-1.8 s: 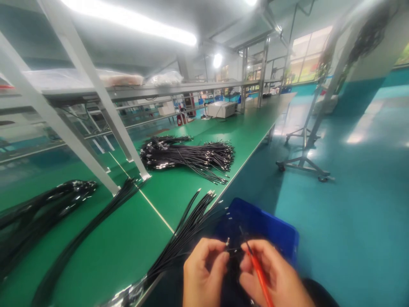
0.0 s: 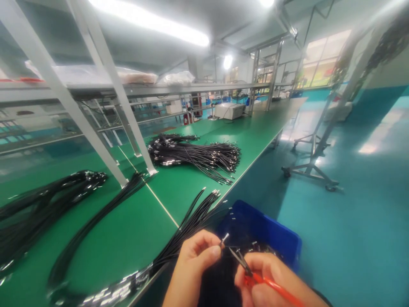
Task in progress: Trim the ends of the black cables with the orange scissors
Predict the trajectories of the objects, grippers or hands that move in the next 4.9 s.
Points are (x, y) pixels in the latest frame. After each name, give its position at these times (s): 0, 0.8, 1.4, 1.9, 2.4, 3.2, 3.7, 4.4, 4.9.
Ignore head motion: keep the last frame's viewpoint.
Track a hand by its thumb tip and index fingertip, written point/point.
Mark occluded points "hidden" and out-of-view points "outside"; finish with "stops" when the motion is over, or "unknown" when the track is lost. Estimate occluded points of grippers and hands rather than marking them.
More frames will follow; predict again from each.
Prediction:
orange-handled scissors: (257, 277) (247, 279) (256, 277) (301, 255) (294, 246) (277, 254) (280, 248) (279, 256) (266, 255)
black cable: (221, 245) (223, 248) (221, 247) (212, 261) (215, 244) hidden hidden hidden hidden
black cable: hidden hidden hidden hidden hidden (180, 233) (250, 236) (246, 257) (197, 262)
left hand: (222, 246)/(220, 250) (224, 250)/(221, 253) (222, 248)/(222, 254) (252, 267)/(256, 276) (214, 256)/(215, 245) (173, 227)/(177, 233) (240, 237)/(249, 231) (243, 259)/(242, 272) (251, 256)/(247, 259)
right hand: (246, 291)/(236, 279) (236, 294)/(237, 281) (250, 285)/(239, 272) (272, 239)/(275, 227) (267, 227)/(271, 222) (247, 249)/(259, 235) (255, 240)/(258, 239) (257, 242)/(264, 233) (250, 245)/(249, 235)

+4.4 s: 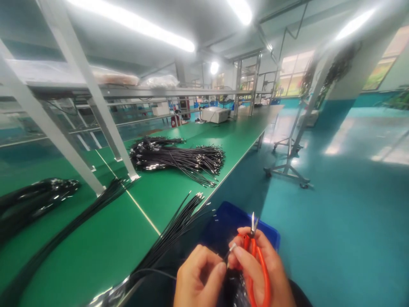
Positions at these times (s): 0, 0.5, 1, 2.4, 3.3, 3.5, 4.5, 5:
orange-handled scissors: (253, 253) (243, 253) (239, 255) (240, 255) (225, 265) hidden hidden (222, 278)
black cable: (225, 258) (176, 270) (169, 272) (214, 257) (204, 247) (197, 247) (204, 247) (208, 249)
left hand: (223, 260)/(222, 274) (229, 257)/(225, 260) (224, 249)/(219, 259) (214, 260)/(210, 268) (208, 250)/(205, 256) (201, 248)/(200, 251) (206, 248)/(206, 253) (207, 250)/(210, 257)
right hand: (235, 242)/(241, 232) (228, 246)/(229, 236) (225, 248)/(227, 241) (215, 241)/(226, 236) (219, 262)/(209, 258) unknown

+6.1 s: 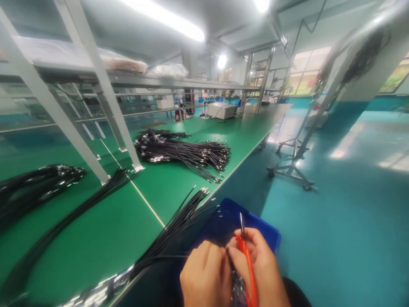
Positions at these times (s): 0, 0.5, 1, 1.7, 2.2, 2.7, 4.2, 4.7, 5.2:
orange-handled scissors: (246, 254) (246, 275) (239, 265) (261, 246) hidden hidden (244, 253) stops
black cable: (226, 250) (219, 243) (220, 248) (159, 258) hidden hidden hidden hidden hidden
black cable: hidden hidden hidden hidden hidden (225, 242) (223, 248) (219, 257) (209, 243)
left hand: (220, 250)/(226, 260) (216, 247)/(214, 254) (221, 250)/(217, 259) (198, 243)/(204, 242) (172, 216)/(174, 212) (221, 244)/(227, 243) (224, 245)/(223, 260) (219, 246)/(217, 256) (208, 246)/(212, 241)
right hand: (223, 240)/(236, 235) (243, 287)/(229, 276) (234, 265)/(232, 268) (246, 247)/(242, 239) unknown

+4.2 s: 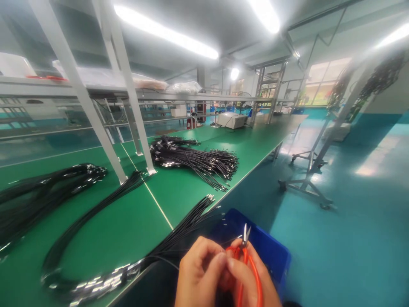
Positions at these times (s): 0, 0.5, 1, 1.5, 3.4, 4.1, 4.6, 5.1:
orange-handled scissors: (245, 260) (244, 260) (244, 258) (243, 257) hidden hidden hidden (245, 271)
black cable: (225, 252) (221, 260) (212, 247) (222, 257) (211, 252) (212, 249) (216, 249) (222, 251)
left hand: (226, 249)/(224, 264) (221, 248)/(219, 259) (211, 249)/(215, 245) (223, 262)/(222, 267) (212, 256)/(210, 255) (214, 251)/(212, 254) (216, 251)/(217, 257) (219, 252)/(221, 258)

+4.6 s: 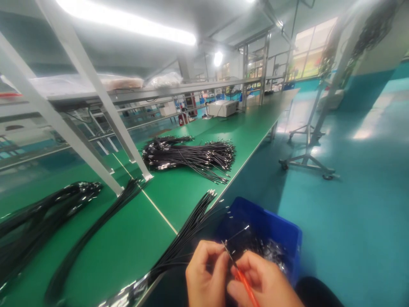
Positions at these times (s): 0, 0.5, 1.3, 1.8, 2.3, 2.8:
orange-handled scissors: hidden (258, 265) (258, 274) (270, 255) (250, 255) (253, 248)
black cable: (224, 247) (231, 248) (231, 246) (238, 252) (233, 259) (230, 253)
left hand: (225, 249)/(227, 255) (228, 249)/(231, 255) (229, 252)/(230, 257) (235, 256)/(235, 265) (238, 266)/(227, 269) (232, 260)/(225, 265)

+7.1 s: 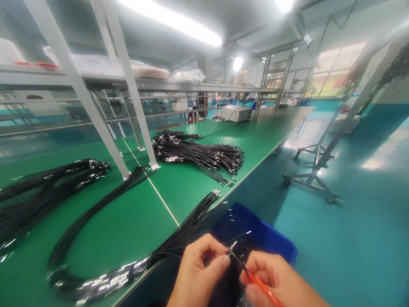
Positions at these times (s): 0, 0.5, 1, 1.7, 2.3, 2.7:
orange-handled scissors: hidden (277, 255) (286, 251) (228, 251) (267, 254) (269, 266)
black cable: (229, 252) (237, 253) (214, 246) hidden hidden hidden
black cable: hidden hidden hidden (207, 241) (233, 245) (240, 259)
left hand: (229, 256)/(225, 261) (232, 251)/(237, 257) (209, 253)/(216, 254) (195, 236)/(201, 236) (224, 241)/(231, 243) (235, 264)/(234, 267)

